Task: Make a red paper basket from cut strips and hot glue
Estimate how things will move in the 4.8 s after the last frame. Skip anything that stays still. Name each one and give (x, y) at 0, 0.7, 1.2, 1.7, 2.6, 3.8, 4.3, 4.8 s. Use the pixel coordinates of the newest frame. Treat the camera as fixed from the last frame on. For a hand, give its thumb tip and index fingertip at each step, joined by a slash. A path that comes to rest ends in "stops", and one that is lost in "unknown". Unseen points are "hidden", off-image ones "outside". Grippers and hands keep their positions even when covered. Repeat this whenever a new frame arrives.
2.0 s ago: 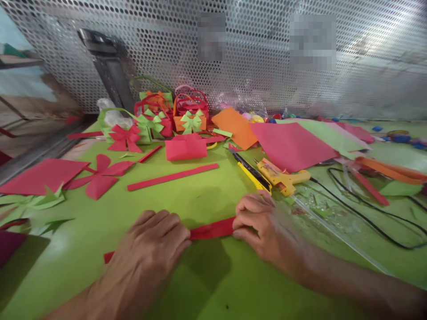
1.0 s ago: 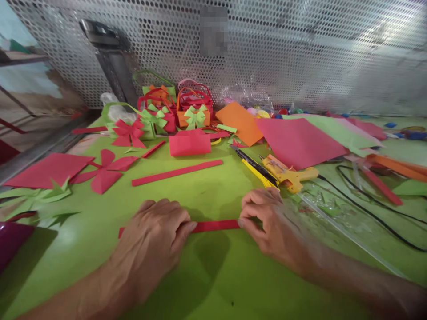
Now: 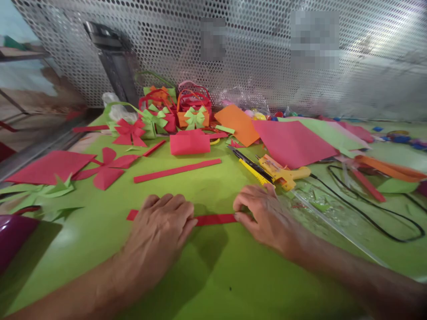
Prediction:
left hand: (189, 215)/(186, 224) (192, 223)/(205, 222) (183, 228)/(204, 224) (181, 225)/(206, 221) (196, 233)/(205, 222) (193, 234)/(203, 224) (191, 233)/(203, 224) (190, 227)/(205, 222)
right hand: (238, 213)/(241, 217) (235, 227)/(227, 224) (241, 229)/(231, 224) unknown

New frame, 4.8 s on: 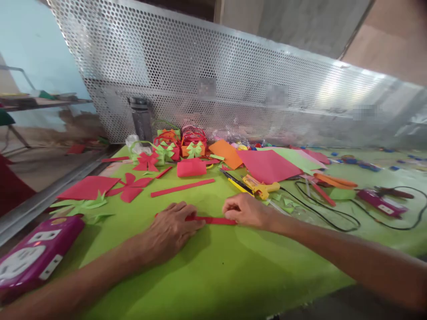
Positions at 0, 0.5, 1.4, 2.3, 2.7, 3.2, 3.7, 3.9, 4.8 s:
folded red paper strip: (199, 219) (203, 219) (196, 219) (192, 218) (201, 219) (197, 191) (195, 199) (198, 197) (201, 205)
left hand: (195, 227)/(205, 225) (201, 212)/(193, 217) (185, 220)/(176, 221) (154, 213)/(142, 214) (185, 226)/(192, 231) (202, 193)/(198, 200) (203, 196)/(200, 202) (204, 196)/(201, 203) (207, 208)/(204, 220)
right hand: (229, 216)/(228, 220) (215, 230)/(209, 232) (221, 233)/(214, 238) (217, 230)/(215, 236) (216, 222)/(217, 233) (242, 171)/(224, 179) (225, 184)/(219, 191) (221, 193)/(219, 196) (220, 160)/(216, 169)

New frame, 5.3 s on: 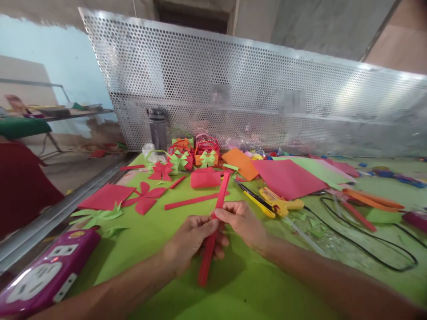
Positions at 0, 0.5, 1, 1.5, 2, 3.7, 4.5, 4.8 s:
folded red paper strip: (215, 222) (228, 201) (235, 195) (228, 202) (209, 226) (203, 217) stops
red paper basket body: (206, 179) (206, 179) (206, 179) (206, 179) (206, 179) (209, 178) (215, 192) (212, 196)
left hand: (224, 220)/(223, 232) (226, 228)/(223, 239) (222, 227)/(218, 238) (219, 225)/(212, 235) (218, 228)/(212, 235) (199, 196)/(201, 201) (202, 206)/(204, 210) (210, 214)/(204, 226)
right hand: (213, 210)/(219, 224) (231, 185)/(231, 193) unknown

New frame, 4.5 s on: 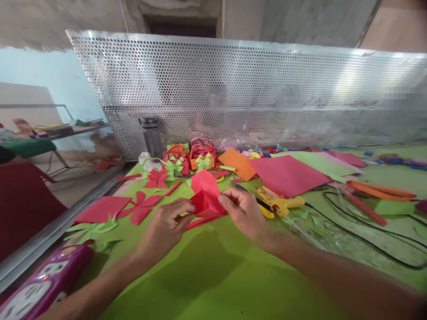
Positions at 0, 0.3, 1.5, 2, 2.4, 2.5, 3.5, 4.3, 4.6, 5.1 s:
red paper basket body: (207, 197) (204, 201) (192, 194) (194, 200) (193, 200) (194, 200) (198, 210) (203, 219) (200, 214) (202, 221)
left hand: (195, 213)/(196, 217) (202, 220)/(197, 234) (191, 215)/(198, 222) (195, 218)/(203, 223) (194, 218)/(205, 218) (194, 218)/(206, 216) (188, 215)/(200, 203) (206, 230)/(205, 204) stops
right hand: (219, 197)/(226, 208) (218, 200)/(218, 208) (215, 219)/(210, 221) (213, 222)/(209, 224) (213, 223)/(209, 230) (213, 225)/(212, 232) (212, 216)/(213, 225) (213, 217)/(216, 227) (208, 220)/(211, 229) (208, 226)/(208, 232)

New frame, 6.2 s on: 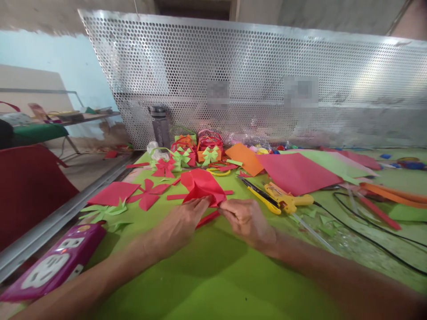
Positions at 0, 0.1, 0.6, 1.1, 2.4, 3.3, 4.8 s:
folded red paper strip: (201, 222) (201, 222) (201, 222) (201, 222) (203, 220) (199, 226) (230, 203)
red paper basket body: (203, 189) (203, 189) (203, 189) (204, 187) (192, 176) (186, 175) (187, 178)
right hand: (224, 211)/(229, 223) (224, 211)/(229, 222) (222, 214)/(229, 224) (217, 214)/(215, 220) (231, 206)/(233, 209) (226, 220)/(223, 216) (252, 175)/(248, 186)

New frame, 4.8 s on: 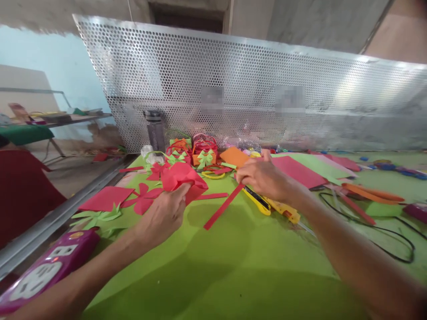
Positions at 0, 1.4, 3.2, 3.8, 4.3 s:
folded red paper strip: (225, 205) (210, 220) stops
red paper basket body: (183, 182) (184, 184) (178, 178) (177, 179) (171, 176)
yellow hot glue gun: (285, 210) (280, 205) (265, 207) (245, 212) (224, 221)
left hand: (182, 198)/(191, 192) (187, 194)/(184, 204) (185, 197)/(193, 195) (181, 193)/(188, 196) (177, 189)/(179, 194)
right hand: (245, 178)/(242, 189) (301, 218)/(282, 196) (277, 214)/(262, 202) (260, 227)/(244, 222) (267, 206)/(231, 223)

